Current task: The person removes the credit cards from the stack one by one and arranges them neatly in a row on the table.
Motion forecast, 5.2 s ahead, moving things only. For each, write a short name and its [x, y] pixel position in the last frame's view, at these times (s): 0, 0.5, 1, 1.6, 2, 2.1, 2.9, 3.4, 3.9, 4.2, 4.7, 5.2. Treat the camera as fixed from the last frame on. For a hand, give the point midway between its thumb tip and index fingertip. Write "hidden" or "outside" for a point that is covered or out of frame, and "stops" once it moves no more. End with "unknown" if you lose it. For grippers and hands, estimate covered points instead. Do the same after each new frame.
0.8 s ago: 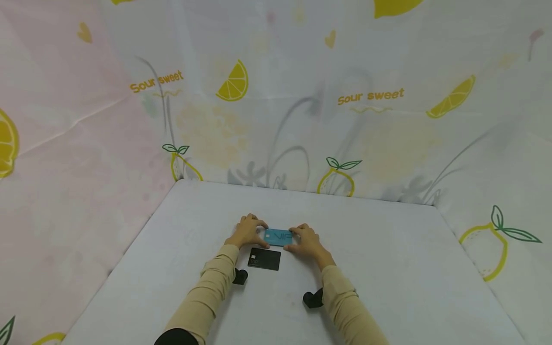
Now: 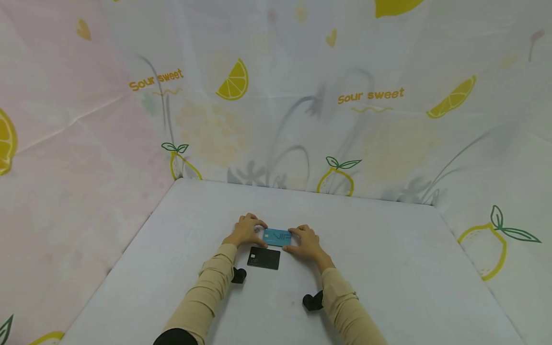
left hand: [263, 238] [262, 238] [261, 238] [262, 239] [261, 239] [261, 239] [261, 239] [260, 234] [257, 227] [247, 230] [242, 237] [239, 237]

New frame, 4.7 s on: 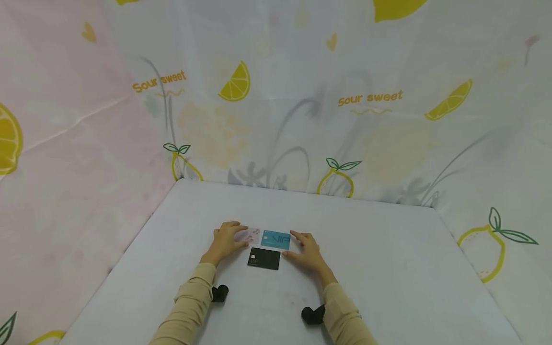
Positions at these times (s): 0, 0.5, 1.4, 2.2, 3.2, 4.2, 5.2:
left hand: [243, 237] [239, 237] [236, 234] [241, 246] [247, 259] stops
right hand: [283, 243] [282, 244] [283, 248] [276, 260] [268, 262] stops

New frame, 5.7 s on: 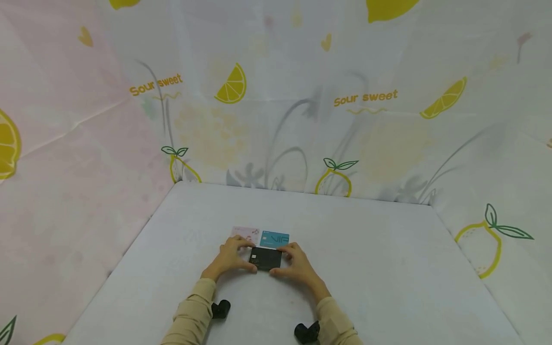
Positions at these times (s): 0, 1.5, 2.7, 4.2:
plain black card: [266, 259] [284, 256] [300, 254] [307, 244]
left hand: [252, 259] [270, 257] [286, 255] [294, 244]
right hand: [268, 261] [288, 260] [304, 257] [310, 247]

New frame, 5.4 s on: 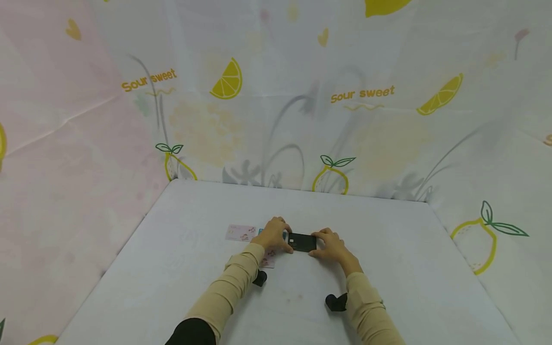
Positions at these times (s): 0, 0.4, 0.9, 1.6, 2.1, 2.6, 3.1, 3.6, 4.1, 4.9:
pink floral card: [268, 260] [268, 260] [268, 260] [268, 260] [268, 260] [268, 260] [268, 260] [268, 260] [268, 260] [253, 262]
left hand: [288, 243] [288, 243] [288, 243] [288, 244] [288, 243] [286, 243] [280, 249] [271, 256] [260, 257] [251, 259]
right hand: [306, 245] [306, 245] [306, 245] [306, 245] [308, 245] [309, 244] [309, 249] [306, 257] [290, 264] [271, 260]

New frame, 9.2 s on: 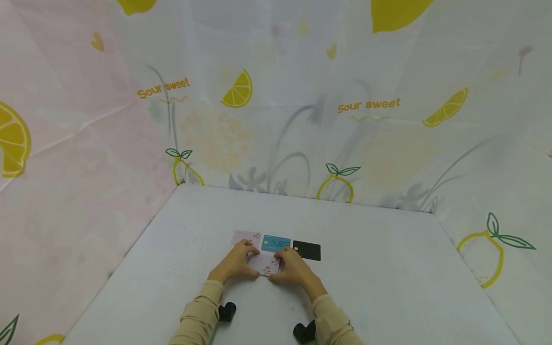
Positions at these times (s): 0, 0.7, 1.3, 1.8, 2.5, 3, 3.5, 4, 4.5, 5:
pink floral card: [263, 264] [262, 262] [263, 262] [266, 261] [276, 262] [280, 263] [284, 264] [287, 264] [292, 265] [302, 265]
left hand: [254, 267] [254, 266] [252, 264] [255, 262] [263, 263] [266, 265] [269, 266] [272, 265] [277, 267] [286, 267]
right hand: [267, 270] [265, 268] [266, 266] [270, 265] [278, 266] [283, 267] [287, 268] [290, 268] [295, 269] [305, 269]

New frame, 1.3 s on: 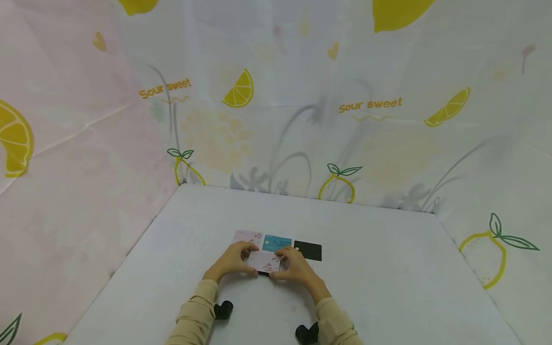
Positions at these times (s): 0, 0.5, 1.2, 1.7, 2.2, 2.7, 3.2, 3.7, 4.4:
pink floral card: [264, 262] [267, 261] [277, 262] [280, 263] [285, 264] [287, 264] [293, 265] [303, 265] [313, 266]
left hand: [253, 263] [256, 262] [264, 263] [267, 265] [270, 265] [273, 265] [278, 267] [287, 267] [299, 267]
right hand: [267, 266] [271, 265] [279, 266] [284, 267] [287, 268] [291, 268] [296, 269] [306, 269] [317, 269]

